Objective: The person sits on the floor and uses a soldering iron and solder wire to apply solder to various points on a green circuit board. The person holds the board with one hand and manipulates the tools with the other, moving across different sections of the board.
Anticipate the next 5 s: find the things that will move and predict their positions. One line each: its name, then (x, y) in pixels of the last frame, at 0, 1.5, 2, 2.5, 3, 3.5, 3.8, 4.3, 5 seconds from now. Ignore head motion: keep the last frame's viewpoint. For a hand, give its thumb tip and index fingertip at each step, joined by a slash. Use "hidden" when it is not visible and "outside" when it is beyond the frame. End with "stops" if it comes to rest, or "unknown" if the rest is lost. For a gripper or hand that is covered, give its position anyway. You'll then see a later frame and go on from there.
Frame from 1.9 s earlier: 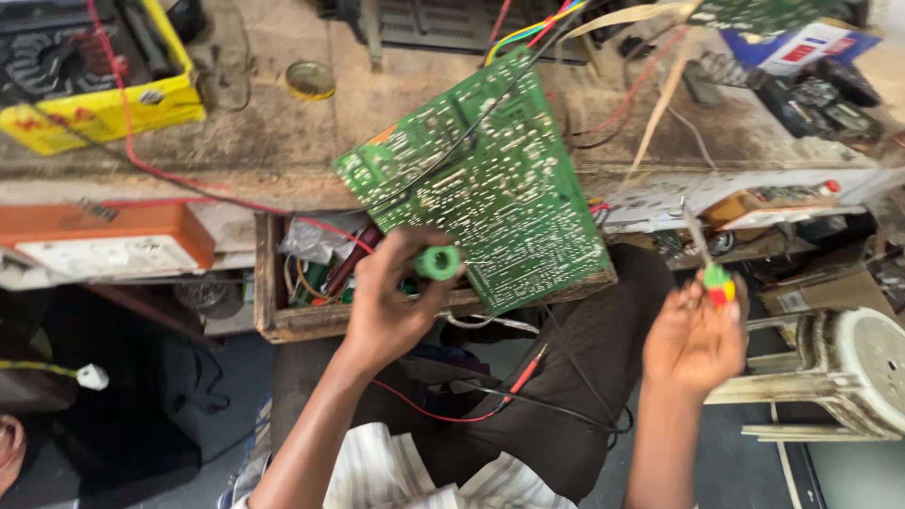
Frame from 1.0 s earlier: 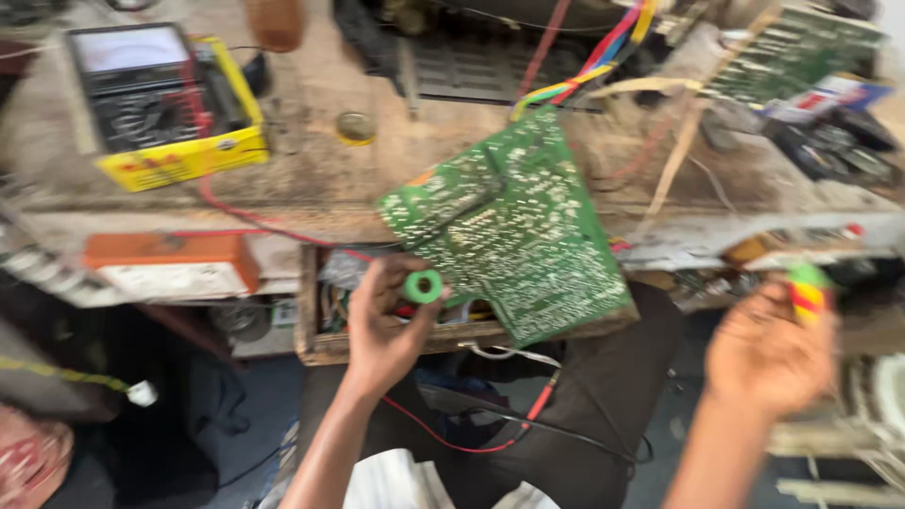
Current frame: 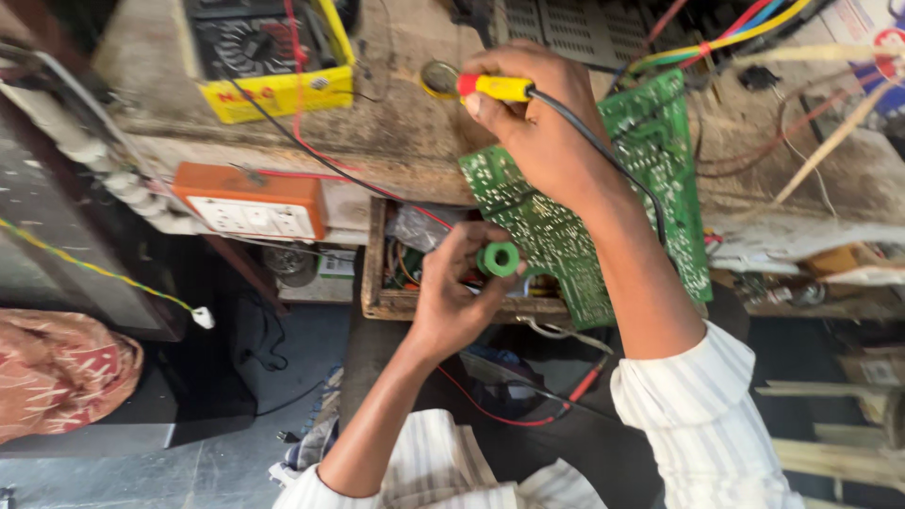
yellow and red soldering iron: (481, 86) (692, 378) (692, 378) (695, 378) (695, 377) (694, 378) (694, 376) (726, 389) (670, 361)
green solder wire spool: (498, 259) (496, 258) (497, 259) (497, 259) (497, 259) (496, 260) (496, 260) (526, 264) (570, 274)
left hand: (514, 273)/(503, 239) (510, 272)/(501, 235) (510, 274)/(501, 236) (508, 273)/(502, 236) (508, 274)/(502, 237) (509, 274)/(502, 237) (510, 274)/(501, 237) (535, 276)/(535, 240) (568, 286)/(581, 256)
right hand: (462, 93)/(466, 64) (684, 389)/(713, 373) (686, 390)/(713, 372) (690, 391)/(716, 374) (687, 389)/(713, 371) (689, 391)/(713, 373) (690, 390)/(716, 373) (765, 402)/(768, 395) (700, 378)/(695, 360)

